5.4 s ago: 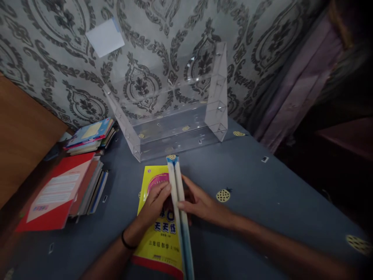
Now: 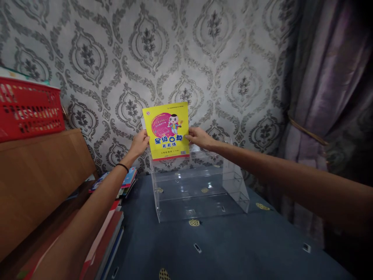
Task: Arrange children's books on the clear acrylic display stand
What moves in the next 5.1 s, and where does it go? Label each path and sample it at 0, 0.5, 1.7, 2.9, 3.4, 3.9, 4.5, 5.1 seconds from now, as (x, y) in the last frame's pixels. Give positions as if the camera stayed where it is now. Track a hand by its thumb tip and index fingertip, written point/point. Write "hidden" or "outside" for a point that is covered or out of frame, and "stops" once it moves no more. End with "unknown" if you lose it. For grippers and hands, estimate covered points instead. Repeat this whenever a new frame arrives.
left hand: (149, 138)/(150, 137) (152, 146)/(152, 146) (150, 145)/(151, 148) (151, 146)/(151, 146) (146, 145)/(147, 146) (142, 168)/(144, 168) (127, 194)/(127, 190) (129, 185)/(128, 183)
right hand: (184, 137)/(180, 136) (185, 138)/(182, 137) (185, 138)/(183, 141) (187, 141)/(187, 143) (192, 140)/(189, 141) (205, 145)/(202, 145) (188, 246)/(178, 247) (188, 254)/(181, 256)

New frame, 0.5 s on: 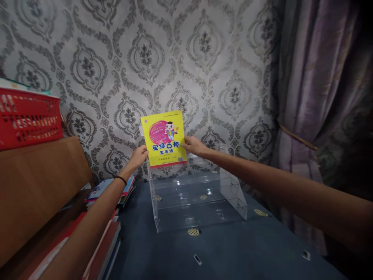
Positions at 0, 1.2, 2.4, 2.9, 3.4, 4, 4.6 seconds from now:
left hand: (150, 152)/(150, 153) (148, 152)/(149, 154) (149, 153)/(149, 153) (144, 152)/(145, 153) (140, 176)/(142, 175) (124, 202)/(125, 198) (127, 193)/(125, 191)
right hand: (182, 145)/(179, 144) (182, 145)/(181, 148) (184, 148)/(184, 150) (189, 147)/(186, 148) (201, 151)/(199, 151) (188, 258)/(177, 259) (188, 266)/(180, 269)

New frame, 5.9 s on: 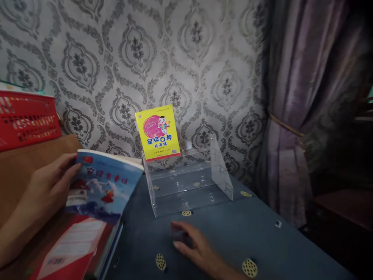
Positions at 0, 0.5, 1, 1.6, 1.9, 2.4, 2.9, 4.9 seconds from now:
blue fairy tale book: (104, 187) (198, 238) (200, 262) outside outside outside outside (202, 258)
left hand: (84, 165)/(88, 160) (166, 204)/(165, 204) (169, 215)/(169, 217) (170, 238)/(170, 227) (170, 239)/(170, 228) (190, 263)/(186, 242) outside (175, 243)/(186, 227)
right hand: (176, 244)/(170, 224) (219, 217)/(188, 222) (200, 229)/(195, 232) (188, 262)/(174, 246) (194, 239)/(185, 225) (205, 229)/(196, 217) (208, 239)/(201, 221) unknown

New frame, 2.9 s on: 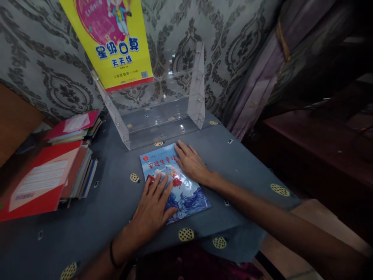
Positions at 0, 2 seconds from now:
blue fairy tale book: (173, 182) (170, 169)
left hand: (176, 206)/(174, 182) (150, 164)/(159, 153)

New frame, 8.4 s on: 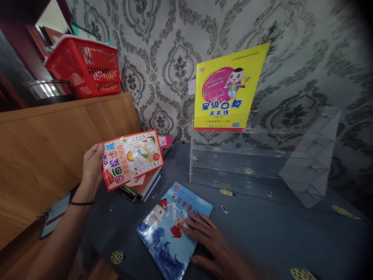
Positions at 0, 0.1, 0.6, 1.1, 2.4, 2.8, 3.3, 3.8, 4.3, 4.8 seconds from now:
blue fairy tale book: (174, 226) (174, 226) (174, 226) (170, 231) (183, 231) stops
red hidden-picture puzzle book: (132, 159) (138, 162) (192, 223) outside (232, 273) (233, 274) outside outside outside (259, 268)
left hand: (108, 141)/(108, 148) (114, 142)/(114, 149) (180, 168)/(176, 173) (178, 209)/(177, 193) (198, 228)/(198, 209) (197, 227)/(196, 208) (221, 228)/(227, 217) (210, 226)/(217, 222) (210, 239)/(215, 224) outside/(239, 274)
right hand: (192, 258)/(182, 227) (195, 245)/(189, 214) (226, 228)/(209, 223) outside/(262, 271) (221, 222)/(216, 205) (243, 246)/(235, 222) (251, 252)/(243, 234) (219, 225)/(213, 209) (270, 256)/(260, 233) (266, 236)/(257, 217)

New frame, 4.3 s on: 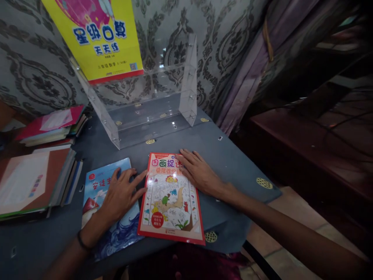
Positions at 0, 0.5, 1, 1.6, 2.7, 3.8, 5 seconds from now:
red hidden-picture puzzle book: (171, 197) (172, 181) (172, 181) (172, 181) (173, 172) (152, 172) (158, 180)
left hand: (144, 187)/(146, 172) (160, 219)/(165, 193) (158, 211)/(163, 192) (152, 204)/(161, 190) (153, 160)/(156, 159) (153, 162)/(148, 152) (150, 171)/(154, 162)
right hand: (179, 168)/(173, 157) (176, 157)/(171, 148) (194, 210)/(180, 194) (196, 237)/(178, 224) (188, 184)/(181, 164) (157, 171)/(147, 171) (167, 163)/(152, 171)

